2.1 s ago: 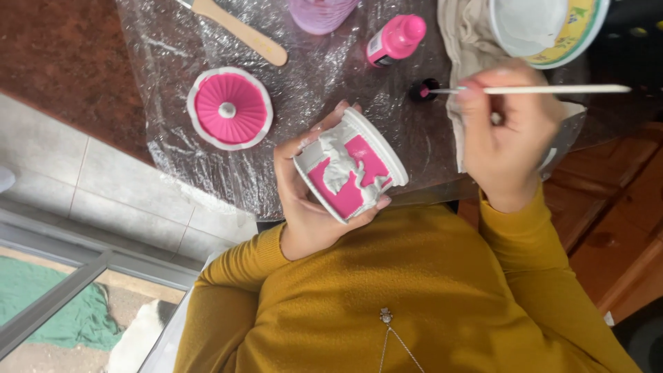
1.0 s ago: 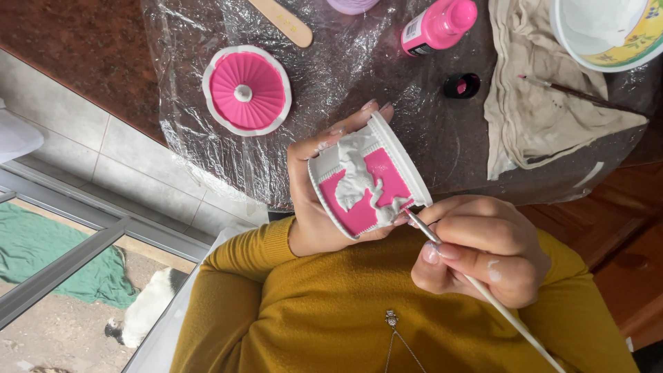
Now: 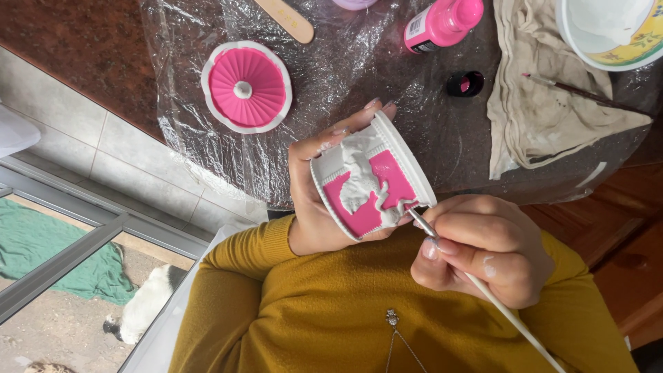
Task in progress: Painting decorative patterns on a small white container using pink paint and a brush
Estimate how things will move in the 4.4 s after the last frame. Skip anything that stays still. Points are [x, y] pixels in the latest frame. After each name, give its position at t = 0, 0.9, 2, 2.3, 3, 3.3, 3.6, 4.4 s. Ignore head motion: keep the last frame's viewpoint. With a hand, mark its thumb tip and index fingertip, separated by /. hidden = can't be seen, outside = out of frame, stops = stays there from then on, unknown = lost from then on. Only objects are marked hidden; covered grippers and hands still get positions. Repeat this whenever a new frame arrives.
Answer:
white-handled paintbrush: [490, 294] [492, 293] [498, 292] [503, 293] stops

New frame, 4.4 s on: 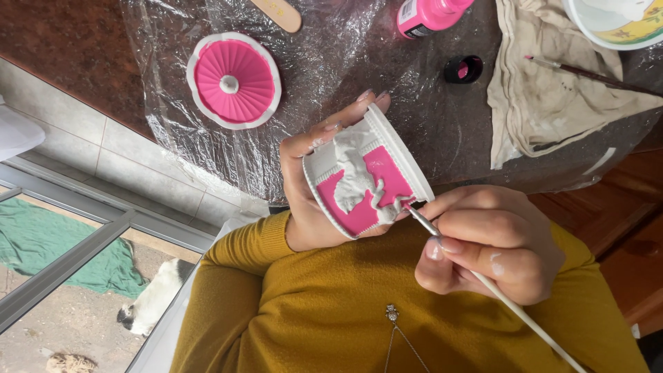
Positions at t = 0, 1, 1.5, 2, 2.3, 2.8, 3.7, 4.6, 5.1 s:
small white and pink carousel container: [367, 173] [360, 164] [354, 156] [357, 163] [361, 172] [365, 171] [366, 191] [372, 190] [375, 191]
white-handled paintbrush: [499, 293] [579, 248] [573, 215] [599, 126] [565, 87] [546, 90] [529, 284] [524, 288] [530, 290]
left hand: [395, 227]/[335, 142] [388, 223]/[335, 129] [387, 210]/[335, 107] [386, 215]/[317, 136] [392, 222]/[320, 142] [405, 228]/[305, 114] [411, 235]/[305, 153] [398, 238]/[314, 156] [401, 236]/[316, 159]
right hand: [429, 245]/[459, 248] [520, 220]/[539, 214] [537, 209]/[537, 192] [532, 96]/[536, 95] [487, 61]/[495, 67] [487, 63]/[497, 74] [436, 242]/[454, 235] [424, 232]/[447, 238] [429, 234]/[452, 239]

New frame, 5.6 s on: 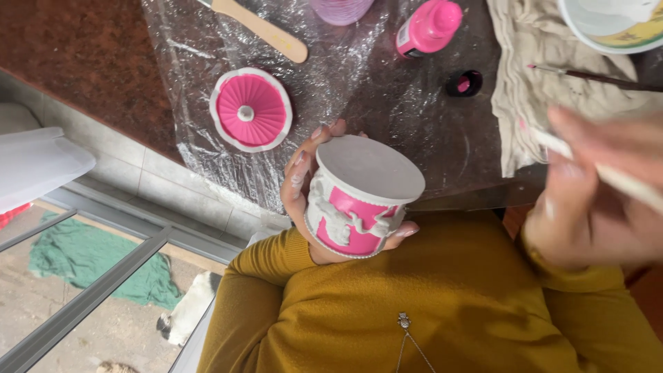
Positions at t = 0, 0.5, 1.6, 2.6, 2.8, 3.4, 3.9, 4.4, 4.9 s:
white-handled paintbrush: [601, 169] [550, 91] [518, 285] [513, 280] [515, 280] [519, 277] [516, 281] stops
right hand: [574, 177]/[560, 143] [480, 73]/[490, 75] [436, 243]/[440, 235] [422, 227]/[431, 221] [424, 228]/[434, 220] [426, 228]/[434, 220] [425, 231]/[437, 224] [423, 234]/[432, 228] [428, 233]/[438, 225]

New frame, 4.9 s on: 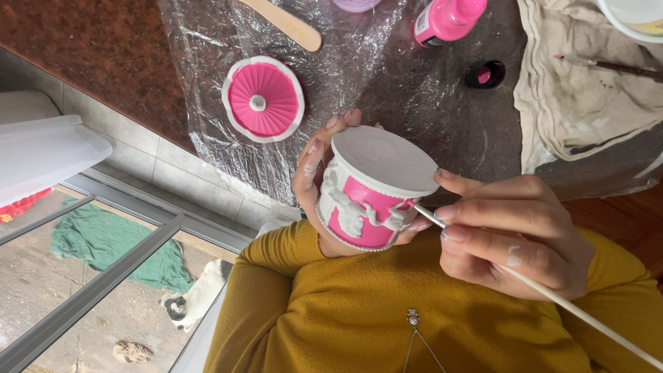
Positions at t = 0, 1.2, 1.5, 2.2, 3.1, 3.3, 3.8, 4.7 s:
small white and pink carousel container: [375, 189] [376, 187] [378, 187] [370, 190] [353, 169] [356, 166] [363, 159] [364, 168]
white-handled paintbrush: [541, 289] [542, 278] [545, 282] outside outside [647, 87] [616, 71] hidden
thin dark-handled paintbrush: [615, 66] [615, 66] [615, 66] [615, 66] [615, 66] [615, 66] [660, 37] outside
left hand: [419, 238]/[319, 153] [423, 240]/[314, 151] [426, 233]/[315, 149] [419, 237]/[308, 148] [399, 217]/[311, 110] [400, 213]/[312, 106] [405, 209]/[315, 101] [409, 220]/[325, 108]
right hand: [447, 232]/[458, 225] [456, 234]/[467, 225] [466, 244]/[477, 226] outside outside outside outside outside

